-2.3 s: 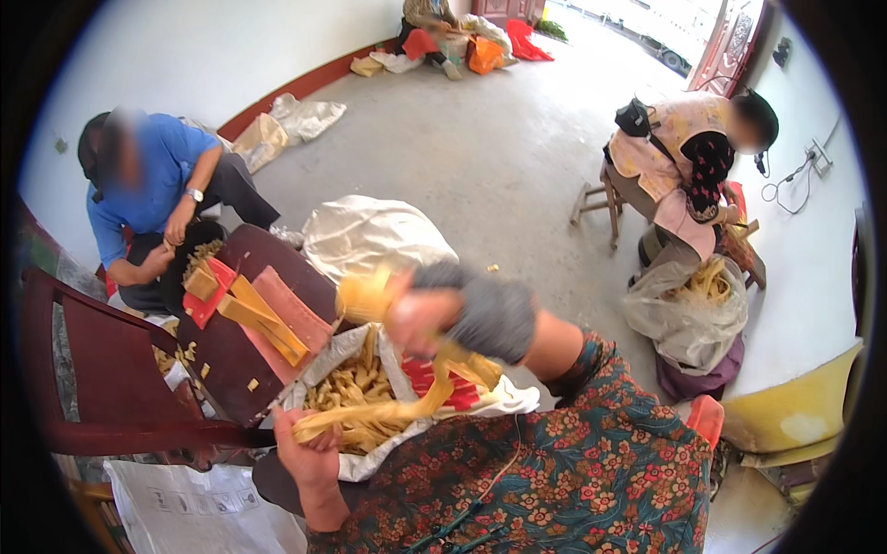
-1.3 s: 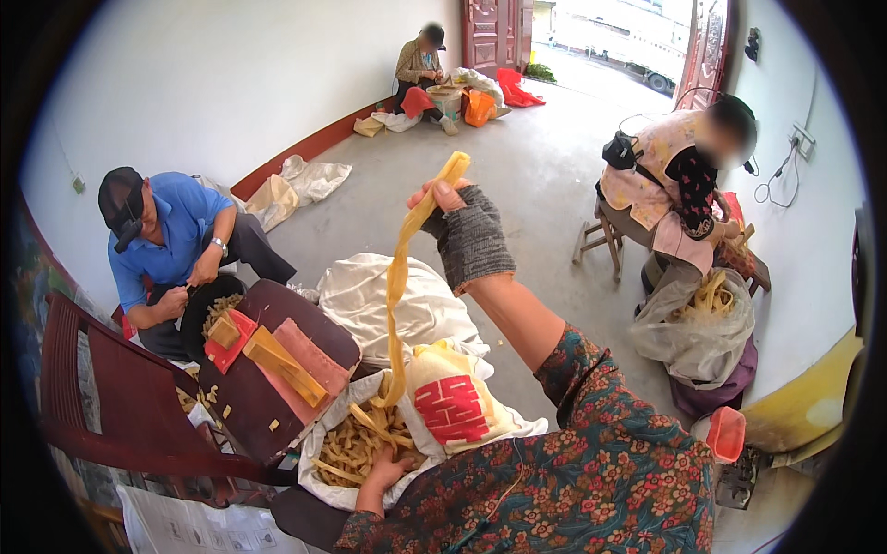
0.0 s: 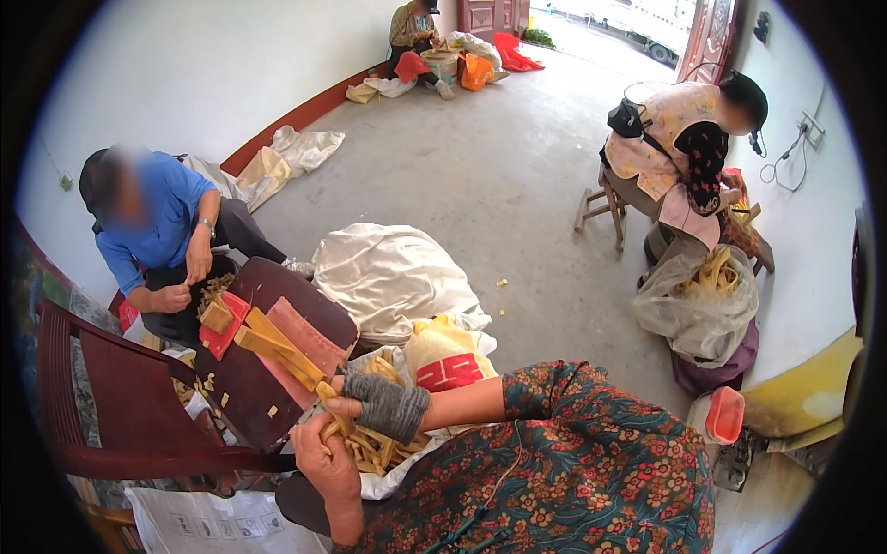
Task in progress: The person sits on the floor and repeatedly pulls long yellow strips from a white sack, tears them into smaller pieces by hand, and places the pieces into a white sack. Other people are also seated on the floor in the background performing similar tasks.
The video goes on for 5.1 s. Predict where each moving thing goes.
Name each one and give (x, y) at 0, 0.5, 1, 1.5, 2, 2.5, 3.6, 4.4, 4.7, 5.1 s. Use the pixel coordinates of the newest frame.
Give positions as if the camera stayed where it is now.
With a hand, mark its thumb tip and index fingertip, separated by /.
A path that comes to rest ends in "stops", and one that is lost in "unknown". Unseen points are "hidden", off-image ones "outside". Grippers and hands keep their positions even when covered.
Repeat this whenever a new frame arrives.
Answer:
long yellow tofu skin strip: (334, 415) (335, 436) (340, 409) (341, 413) (331, 400) (319, 404) (325, 419) (301, 368) (292, 358) (316, 364)
left hand: (327, 435)/(325, 419) (328, 427)/(325, 419) (334, 413)/(330, 399) (330, 407)/(328, 407) (328, 414)/(325, 408) (299, 420)/(285, 409) (319, 418)/(312, 412) (293, 378)/(290, 375) (283, 369)/(291, 370) (317, 406)/(313, 402)
right hand: (331, 403)/(332, 408) (341, 448)/(340, 430) (355, 417)/(344, 402) (349, 425)/(355, 430) (337, 416)/(339, 417) (335, 396)/(341, 393) (323, 428)/(334, 425) (312, 366)/(318, 364) (299, 351)/(304, 349) (326, 366)/(336, 363)

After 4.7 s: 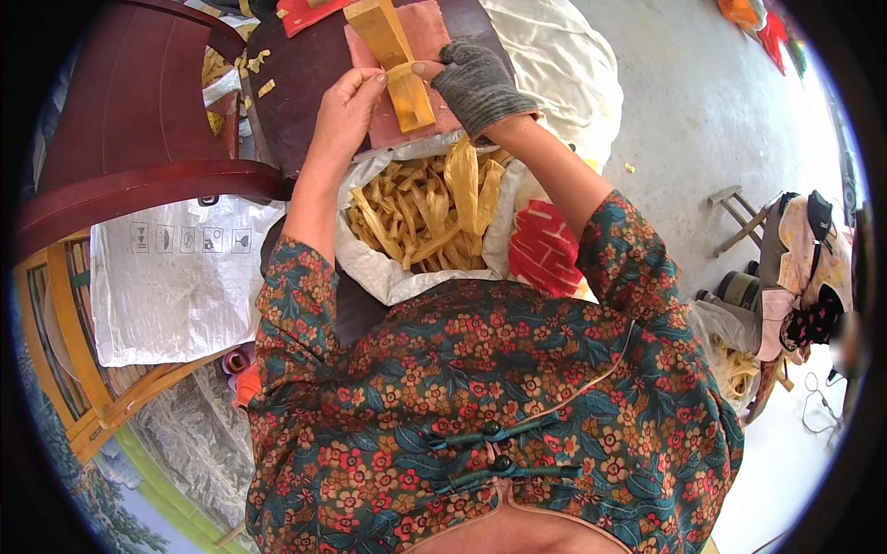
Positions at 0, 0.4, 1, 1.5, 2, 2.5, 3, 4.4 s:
long yellow tofu skin strip: (405, 71) (430, 96) (378, 215) (407, 188) (415, 197) (419, 166) (439, 171) (412, 79)
left hand: (382, 78)/(390, 83) (394, 147)/(390, 138) (410, 202)/(430, 188) (378, 205)/(387, 171) (402, 190)/(410, 174) (408, 174)/(414, 158) (385, 185)/(388, 171) (389, 87)/(394, 92)
right hand: (424, 69)/(427, 70) (443, 107)/(454, 111) (403, 242)/(398, 230) (411, 195)/(399, 195) (425, 231)/(433, 194) (432, 171)/(429, 175) (481, 127)/(480, 151) (421, 81)/(442, 81)

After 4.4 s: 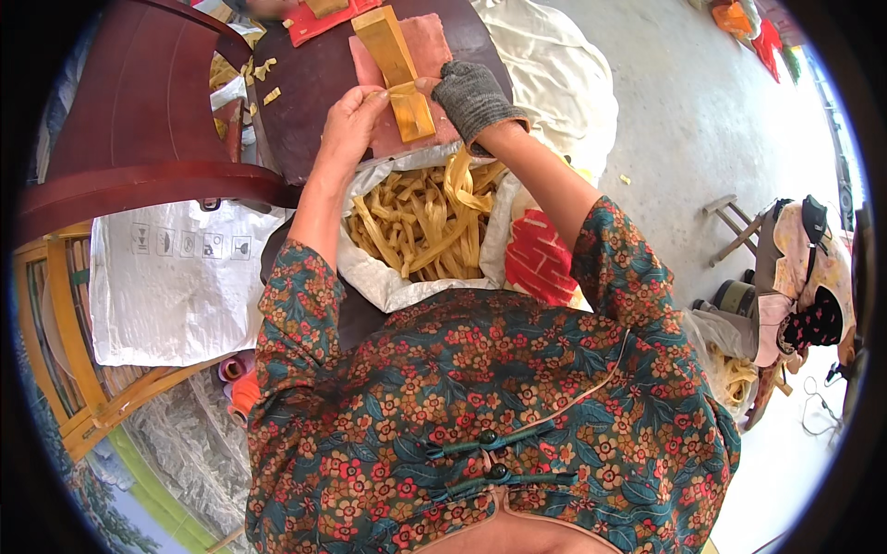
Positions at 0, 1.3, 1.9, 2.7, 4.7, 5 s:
long yellow tofu skin strip: (406, 87) (376, 192) (383, 224) (412, 170) (407, 98) (412, 92)
left hand: (383, 95)/(388, 101) (389, 228)/(405, 222) (381, 214)/(388, 206) (414, 186)/(416, 174) (382, 102)/(392, 103) (389, 97)/(388, 99)
right hand: (415, 89)/(435, 89) (392, 219)/(398, 207) (403, 247)/(414, 221) (429, 155)/(427, 173) (434, 106)/(442, 108) (427, 102)/(437, 98)

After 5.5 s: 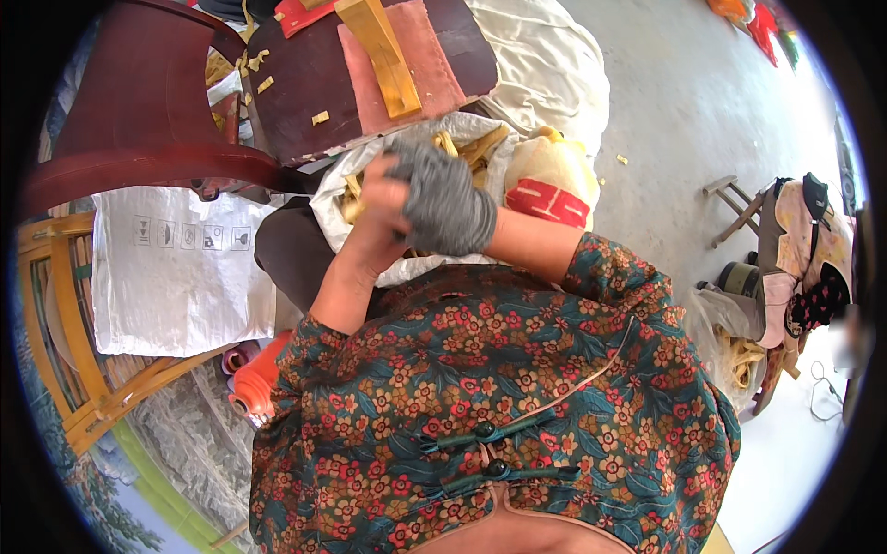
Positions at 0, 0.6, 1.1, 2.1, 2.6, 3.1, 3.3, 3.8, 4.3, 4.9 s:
long yellow tofu skin strip: (353, 191) (376, 150) (350, 180) (411, 155) (410, 172) (363, 179) (394, 127) (390, 72) (422, 74) (381, 127)
left hand: (399, 181)/(417, 177) (385, 185)/(389, 165) (346, 171)/(357, 155) (361, 160)/(364, 151) (401, 196)/(409, 175) (361, 152)/(364, 142) (380, 134)/(389, 122) (369, 76)/(376, 76) (360, 93)/(372, 99) (378, 129)/(388, 143)
right hand: (390, 217)/(370, 198) (386, 162)/(393, 168) (360, 216)/(377, 192) (451, 105)/(445, 144) (402, 203)/(415, 189) (376, 200)/(373, 184) (418, 133)/(434, 134) (402, 76)/(427, 75) (408, 94)/(427, 93) (372, 154)/(390, 170)

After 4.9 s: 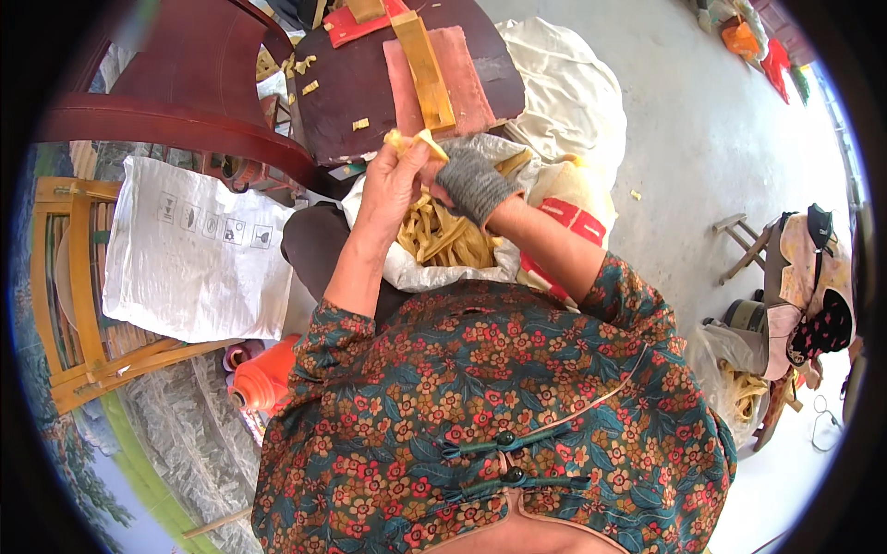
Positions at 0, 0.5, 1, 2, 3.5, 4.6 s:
long yellow tofu skin strip: (421, 141) (422, 178) (409, 200) (408, 176) (426, 198) (438, 187)
left hand: (419, 142)/(427, 156) (405, 168)/(394, 166) (402, 172)/(409, 184) (430, 198)/(440, 205) (414, 182)/(409, 176) (417, 202)/(432, 173)
right hand: (410, 165)/(425, 183) (428, 189)/(439, 190) (424, 210)/(433, 201) (413, 186)/(423, 189) (437, 239)/(432, 215) (433, 205)/(448, 210)

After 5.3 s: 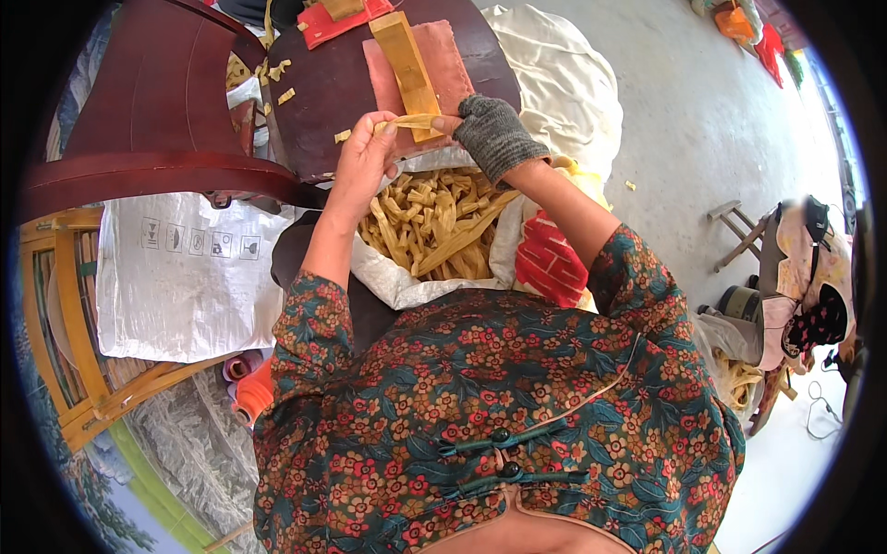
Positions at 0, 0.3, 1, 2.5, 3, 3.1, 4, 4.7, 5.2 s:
long yellow tofu skin strip: (414, 122) (418, 97) (394, 165) (420, 196) (470, 179) (463, 177) (408, 159) (418, 94) (467, 208)
left hand: (392, 124)/(399, 124) (398, 99)/(400, 101) (426, 201)/(441, 210) (409, 181)/(411, 169) (410, 185)/(408, 184) (413, 189)/(407, 171) (399, 159)/(398, 146) (397, 101)/(400, 103) (444, 215)/(435, 184)
right hand: (439, 127)/(450, 124) (437, 97)/(453, 103) (418, 179)/(415, 165) (432, 213)/(439, 216) (507, 131)/(501, 156) (488, 156)/(499, 170) (427, 187)/(438, 173) (431, 95)/(441, 99) (447, 109)/(455, 128)

